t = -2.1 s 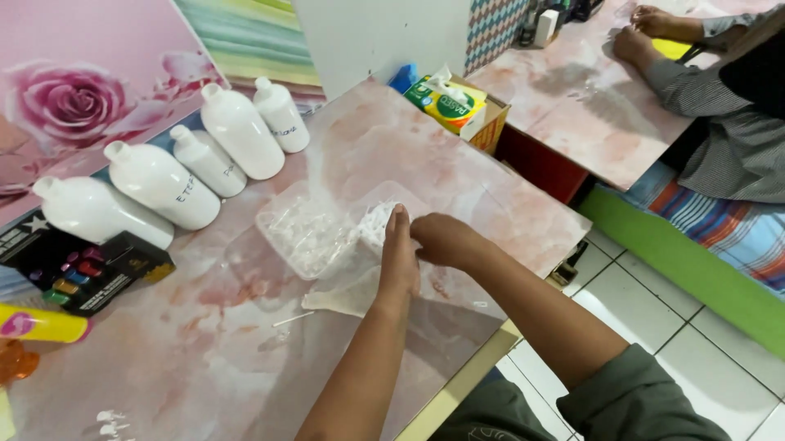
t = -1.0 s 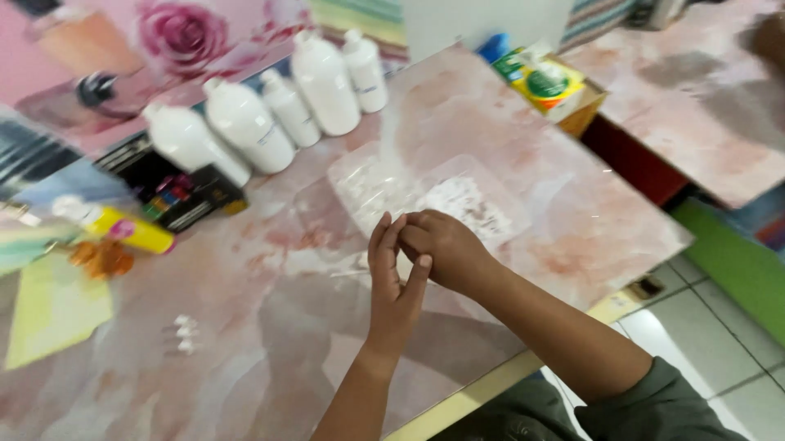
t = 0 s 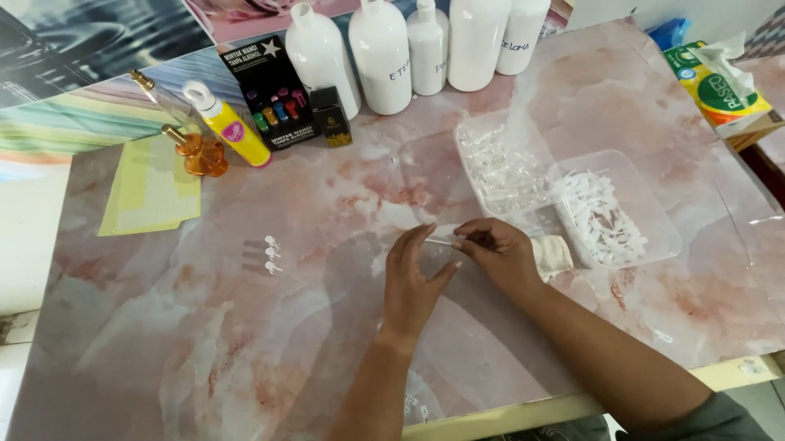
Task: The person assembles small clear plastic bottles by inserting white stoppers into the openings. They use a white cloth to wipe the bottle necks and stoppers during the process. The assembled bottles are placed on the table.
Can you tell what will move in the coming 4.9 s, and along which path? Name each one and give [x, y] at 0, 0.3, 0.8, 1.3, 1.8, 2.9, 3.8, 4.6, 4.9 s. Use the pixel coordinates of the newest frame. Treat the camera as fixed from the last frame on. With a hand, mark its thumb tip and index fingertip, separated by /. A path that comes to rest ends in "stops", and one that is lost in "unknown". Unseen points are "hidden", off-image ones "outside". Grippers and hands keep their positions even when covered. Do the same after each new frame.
small clear plastic vial: hidden hidden [435, 263] [444, 263] [444, 262] [447, 254] [446, 260] [450, 258] [453, 264]
left hand: [458, 262]/[432, 222] [453, 262]/[431, 231] [447, 263]/[443, 246] [451, 266]/[450, 246] [451, 266]/[445, 252] [448, 260]/[445, 239] [450, 263]/[449, 241] [453, 266]/[451, 245] [459, 268]/[454, 249]
right hand: [456, 242]/[461, 228] [453, 245]/[452, 236] [463, 255]/[448, 247] [460, 262]/[462, 253] [465, 256]/[461, 249] [468, 253]/[465, 240] [468, 255]/[467, 249] [470, 248]/[467, 243] [471, 250]/[472, 252]

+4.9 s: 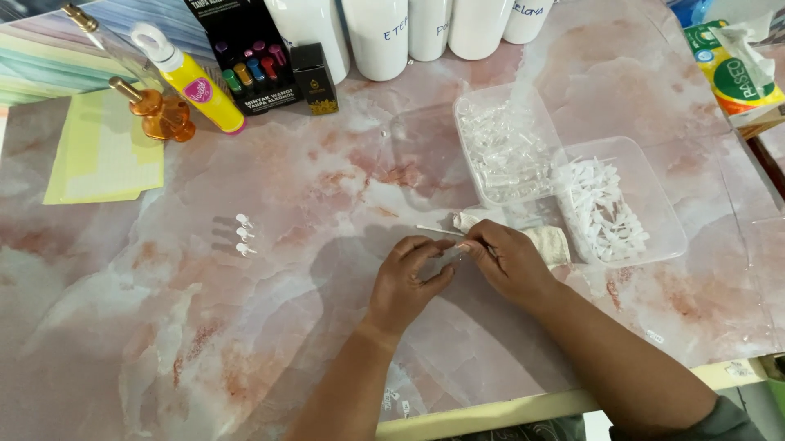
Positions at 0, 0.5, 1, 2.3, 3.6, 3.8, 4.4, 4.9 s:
small clear plastic vial: [446, 256] [443, 248] [445, 252] [439, 249] [393, 243] [314, 255] [245, 272] [245, 265]
small white stopper: [462, 249] [457, 242] [460, 242] [441, 244] [397, 234] [314, 246] [240, 264] [242, 261]
left hand: [453, 261]/[449, 241] [444, 255]/[444, 235] [453, 258]/[451, 239] [451, 259]/[435, 233] [395, 248]/[388, 230] [316, 262]/[300, 245] [246, 286]/[196, 266] [253, 280]/[190, 266]
right hand: [467, 241]/[468, 243] [470, 244]/[461, 229] [468, 239]/[466, 213] [449, 257]/[447, 237] [402, 247]/[402, 225] [321, 255]/[316, 233] [259, 272]/[242, 233] [262, 270]/[245, 232]

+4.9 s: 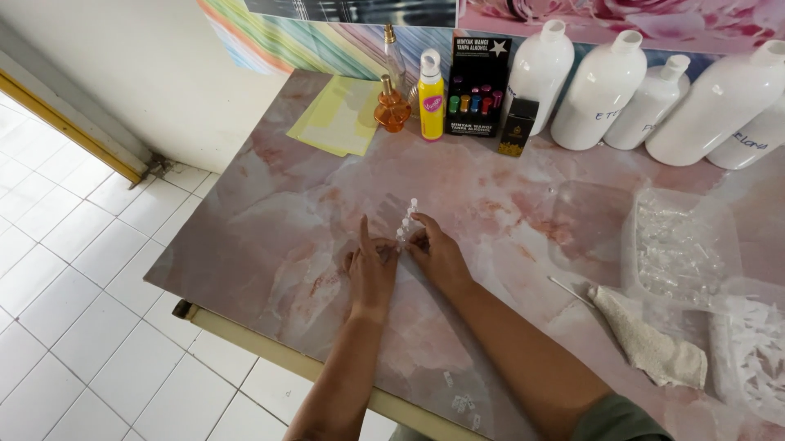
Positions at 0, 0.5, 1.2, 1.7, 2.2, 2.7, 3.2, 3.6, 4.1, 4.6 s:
small clear plastic vial: hidden hidden hidden hidden hidden hidden hidden [590, 289] [554, 267] [554, 263]
left hand: [396, 252]/[363, 219] [388, 257]/[363, 220] [575, 309]/[591, 287] [578, 305]/[597, 292] [619, 314]/[640, 294] [766, 251]/[719, 225] [708, 260]/[702, 240] [591, 293]/[583, 271] [560, 273]/[562, 261] [559, 274]/[557, 253]
right hand: [408, 248]/[411, 214] [417, 244]/[420, 215] [583, 312]/[581, 299] [589, 310]/[587, 301] [618, 306]/[619, 295] [698, 257]/[711, 236] [678, 268]/[684, 249] [585, 299]/[594, 263] [580, 305]/[579, 282] [581, 304]/[574, 287]

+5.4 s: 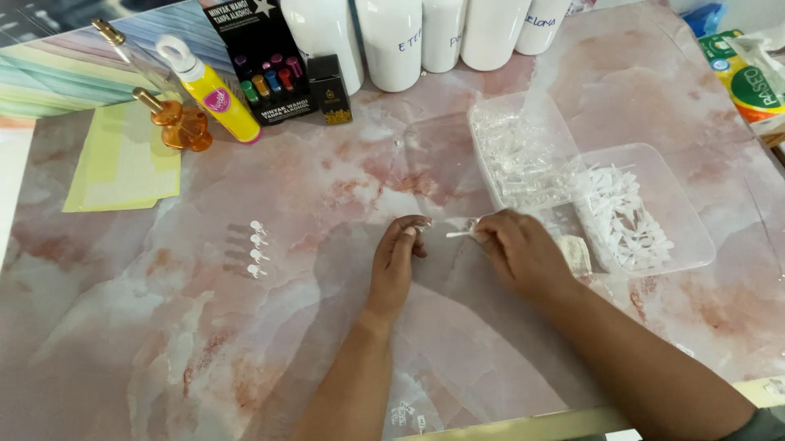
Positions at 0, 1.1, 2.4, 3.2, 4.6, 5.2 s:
small clear plastic vial: [420, 228] [450, 241] stops
left hand: [410, 228]/[428, 220] [461, 255]/[453, 232] [455, 249]/[457, 235] [463, 261]/[454, 240] stops

